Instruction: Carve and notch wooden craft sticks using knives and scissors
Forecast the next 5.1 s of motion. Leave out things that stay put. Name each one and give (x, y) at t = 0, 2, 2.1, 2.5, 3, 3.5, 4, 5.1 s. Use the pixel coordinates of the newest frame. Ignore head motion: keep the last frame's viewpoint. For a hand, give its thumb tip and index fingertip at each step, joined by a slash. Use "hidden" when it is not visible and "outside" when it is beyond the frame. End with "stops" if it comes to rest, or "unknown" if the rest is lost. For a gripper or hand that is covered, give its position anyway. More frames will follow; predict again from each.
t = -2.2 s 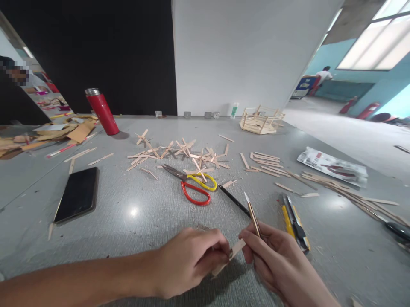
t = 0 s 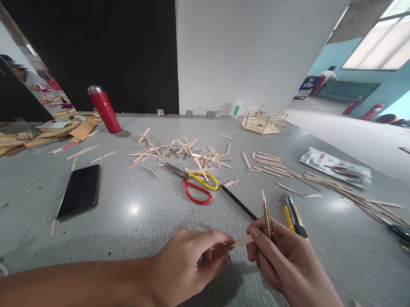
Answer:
wooden craft stick: (236, 245) (221, 219) (216, 221) (211, 219) (208, 217) (209, 216) (213, 220) (213, 221)
slim gold craft knife: (267, 222) hidden (233, 238) (230, 240) (229, 239) (224, 237) (226, 238) (230, 238)
left hand: (224, 257)/(233, 249) (215, 227)/(204, 249) (211, 225)/(202, 246) (203, 226)/(201, 241) (205, 221)/(197, 241) (206, 220)/(193, 236) stops

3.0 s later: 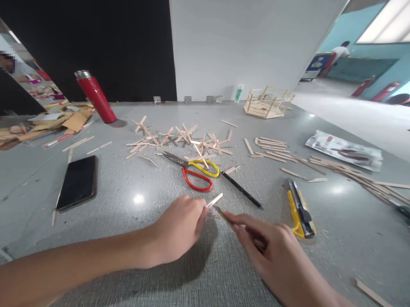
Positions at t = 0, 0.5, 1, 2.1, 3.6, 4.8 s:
right hand: (233, 225)/(222, 216) (240, 236)/(220, 215) (237, 233)/(220, 214) (267, 253)/(228, 214) (238, 233)/(230, 227) (246, 231)/(235, 226)

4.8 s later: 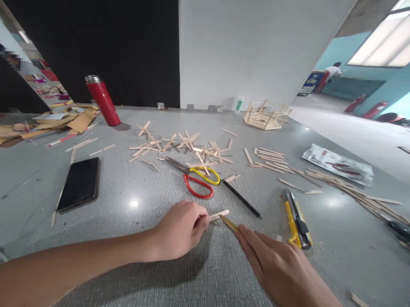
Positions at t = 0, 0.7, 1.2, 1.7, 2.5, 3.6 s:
wooden craft stick: (214, 217) (214, 216) (214, 215) (214, 215) (232, 200) (205, 174)
slim gold craft knife: (234, 228) (230, 235) (230, 231) (231, 231) (273, 199) (275, 192)
left hand: (209, 219)/(195, 232) (208, 218)/(196, 233) (210, 217)/(196, 232) (209, 218)/(199, 234) (229, 211)/(233, 225) (203, 176)/(209, 187)
right hand: (245, 240)/(233, 234) (243, 243)/(232, 244) (245, 246)/(232, 241) (247, 249)/(233, 238) (278, 199)/(273, 207) (277, 196)/(277, 196)

